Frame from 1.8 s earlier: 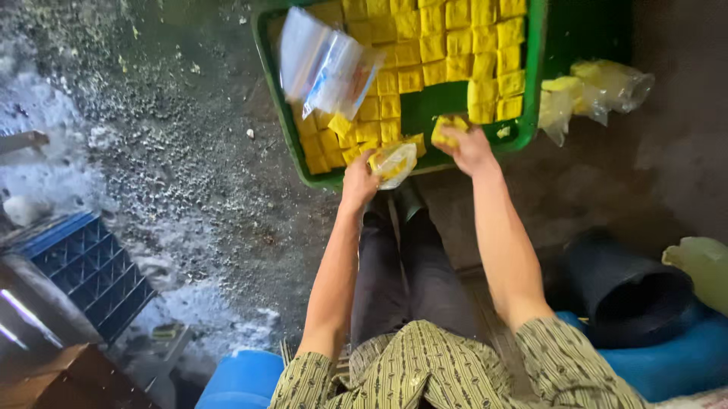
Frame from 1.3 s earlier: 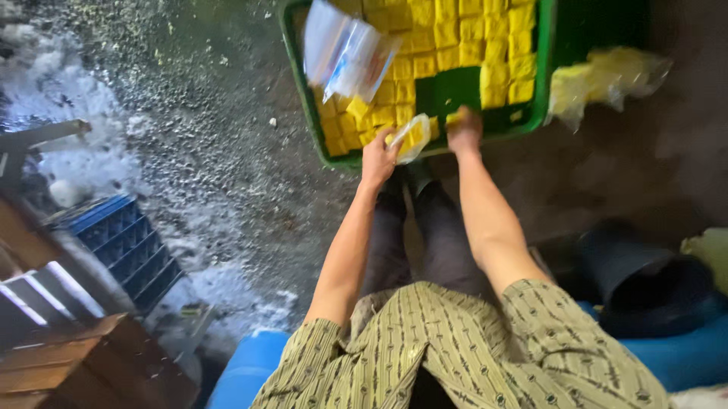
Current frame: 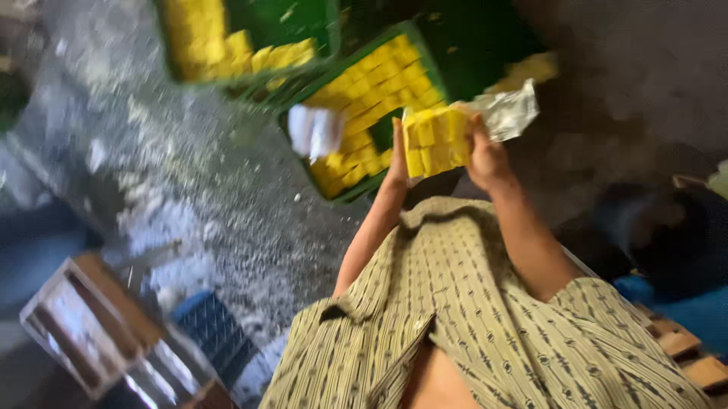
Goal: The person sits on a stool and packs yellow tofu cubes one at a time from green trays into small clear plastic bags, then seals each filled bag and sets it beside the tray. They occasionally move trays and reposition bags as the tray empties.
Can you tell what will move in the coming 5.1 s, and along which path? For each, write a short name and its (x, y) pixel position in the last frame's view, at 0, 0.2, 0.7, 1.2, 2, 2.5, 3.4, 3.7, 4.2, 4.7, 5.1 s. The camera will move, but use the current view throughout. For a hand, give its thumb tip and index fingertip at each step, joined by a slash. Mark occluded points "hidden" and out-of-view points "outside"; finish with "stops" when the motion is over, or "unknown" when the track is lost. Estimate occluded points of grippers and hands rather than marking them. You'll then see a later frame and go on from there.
small clear plastic bag: (449, 136) (519, 114) (594, 53) (564, 49) (522, 44) stops
small clear plastic bag: hidden hidden hidden hidden hidden hidden (345, 135) (361, 127) (366, 161) (376, 161) (370, 165)
left hand: (402, 114)/(427, 105) (448, 121)/(446, 139) (478, 153)/(476, 157) (487, 168)/(486, 169) (405, 168)/(406, 167) (333, 161)/(335, 160) (339, 124)/(339, 123) (359, 133)/(358, 130) (365, 162)/(360, 158) (388, 169)/(386, 169) (359, 167)/(353, 164)
right hand: (479, 115)/(455, 106) (530, 108)/(532, 85) (595, 37)/(598, 25) unknown

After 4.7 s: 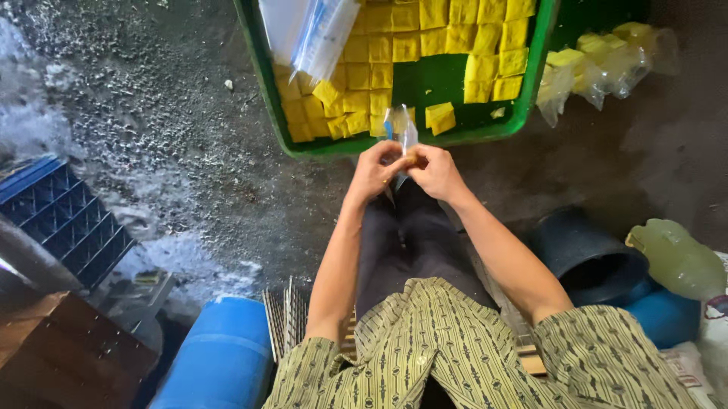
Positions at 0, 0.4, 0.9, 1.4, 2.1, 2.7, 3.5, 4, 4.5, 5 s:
small clear plastic bag: (398, 139) (389, 143) (388, 131) (400, 137) (386, 143) (376, 128) (372, 125) (369, 128) (368, 138) (427, 125)
yellow tofu cube: (440, 118) (440, 118) (440, 118) (440, 118) (440, 118) (440, 118) (387, 134) hidden hidden hidden
yellow tofu cube: (478, 91) (478, 91) (478, 91) (478, 91) (478, 91) (478, 91) (478, 91) (478, 91) (468, 101) (467, 101)
left hand: (410, 158)/(404, 152) (369, 134)/(361, 124) (386, 134)/(384, 112) (401, 138)/(394, 111) (374, 135)/(373, 115) (361, 122)/(348, 105) (369, 121)/(360, 110) (378, 125)/(368, 110) (374, 122)/(359, 113) (429, 111)/(410, 92)
right hand: (406, 162)/(406, 158) (416, 145)/(413, 141) (397, 147)/(396, 115) (415, 135)/(413, 101) (394, 133)/(394, 99) (378, 121)/(373, 105) (373, 127)/(373, 102) (373, 131)/(374, 121) (441, 83)/(467, 64) (455, 91)/(481, 72)

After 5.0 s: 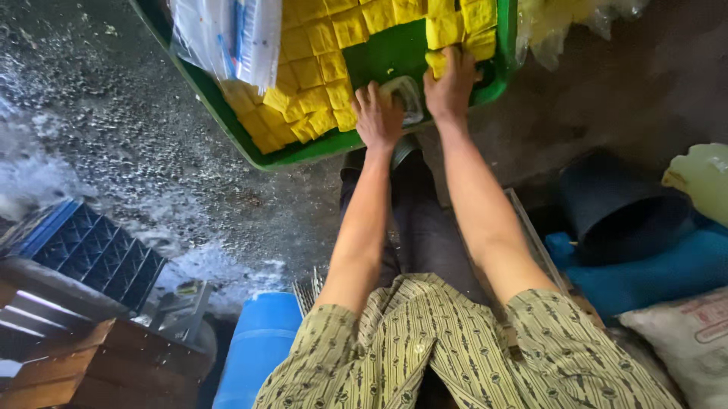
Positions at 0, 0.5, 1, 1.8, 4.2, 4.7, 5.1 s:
yellow tofu cube: (440, 62) (400, 95) hidden hidden hidden hidden hidden
yellow tofu cube: (481, 44) (481, 44) (481, 44) (472, 15) hidden hidden hidden
yellow tofu cube: hidden hidden hidden outside hidden (451, 74) (405, 104)
left hand: (399, 84)/(372, 66) (392, 76)/(387, 46) (415, 91)/(424, 68) (410, 97)/(408, 64) (400, 93)/(381, 76) (409, 105)/(389, 76) (400, 77)/(391, 45)
right hand: (424, 53)/(450, 22) (391, 99)/(398, 63) (423, 86)/(427, 77) (475, 6)/outside unknown

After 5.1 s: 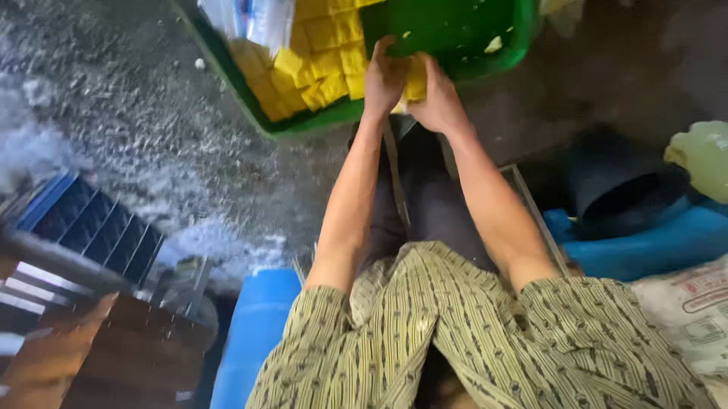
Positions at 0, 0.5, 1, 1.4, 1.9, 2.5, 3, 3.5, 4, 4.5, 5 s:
small clear plastic bag: (403, 84) (416, 74) (247, 93) outside outside stops
small clear plastic bag: hidden hidden hidden (267, 19) (284, 125) (287, 110) (288, 130) (316, 117) (320, 114) (331, 88) (357, 76)
pack of empty plastic bags: (250, 17) (250, 17) outside outside outside stops
left hand: (413, 49)/(404, 16) (419, 81)/(418, 43) (225, 112)/(223, 83) outside (279, 101)/(280, 70) (272, 99)/(267, 85) (321, 107)/(310, 101) (309, 87)/(298, 89) (295, 91)/(282, 81) (331, 85)/(317, 62) (346, 77)/(333, 41)
right hand: (399, 83)/(413, 37) (390, 105)/(389, 98) outside (287, 1)/outside (272, 147)/(276, 133) (298, 74)/(302, 83) (296, 134)/(296, 114) (325, 97)/(327, 94) (356, 109)/(341, 97) (340, 100)/(338, 58) (366, 68)/(366, 30)

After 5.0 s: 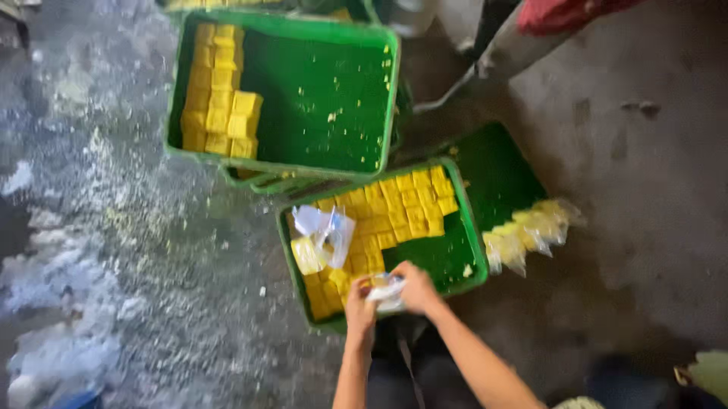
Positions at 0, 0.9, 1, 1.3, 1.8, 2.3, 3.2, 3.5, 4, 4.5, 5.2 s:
small clear plastic bag: (386, 292) (399, 289) (390, 294) (378, 316) (328, 344) (213, 339) (293, 332) (346, 338) (419, 305) (406, 278) (394, 285)
left hand: (379, 291)/(373, 273) (389, 293)/(380, 276) (382, 295)/(372, 278) (361, 310)/(349, 297) (305, 328)/(299, 307) (205, 337)/(206, 319) (280, 319)/(279, 302) (331, 322)/(330, 305) (406, 292)/(404, 277) (403, 275)/(396, 264) (387, 276)/(381, 281)
right hand: (391, 288)/(391, 268) (414, 276)/(412, 258) (403, 283)/(398, 265) (391, 300)/(390, 291) (345, 335)/(348, 328) (225, 330)/(231, 308) (312, 324)/(312, 318) (369, 329)/(370, 321) (430, 293)/(433, 290) (410, 269)/(406, 251) (382, 287)/(373, 276)

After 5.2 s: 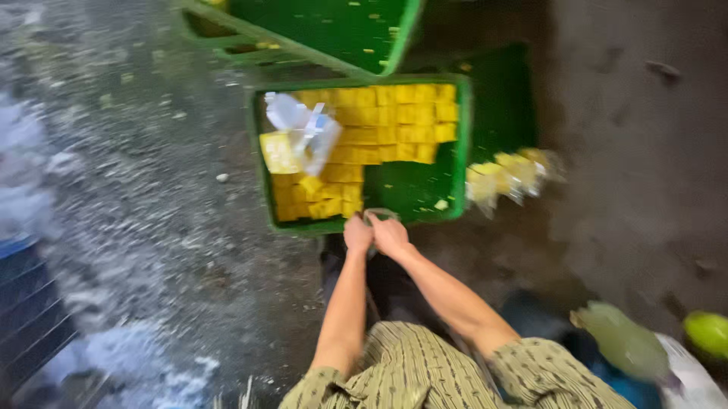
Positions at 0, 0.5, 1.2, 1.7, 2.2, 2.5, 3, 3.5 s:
small clear plastic bag: (378, 219) (353, 246) (403, 206) (399, 206) (393, 209) (392, 209) (396, 218) (396, 223)
yellow tofu cube: (425, 153) (429, 162) (432, 175) (402, 217) hidden hidden hidden hidden
yellow tofu cube: (396, 164) (396, 164) (396, 164) (396, 164) (396, 164) (396, 164) (375, 167) (428, 203)
left hand: (372, 207)/(363, 210) (355, 241)/(345, 231) (408, 197)/(394, 182) (404, 194)/(397, 192) (401, 202)/(393, 188) (398, 200)/(386, 187) (394, 215)/(382, 193) (403, 214)/(396, 189)
right hand: (367, 221)/(359, 208) (423, 140)/(440, 145) (420, 150)/(449, 137) (393, 205)/(396, 190) (391, 205)/(393, 198) (391, 155)/(409, 148) (371, 145)/(403, 137) (408, 196)/(406, 193)

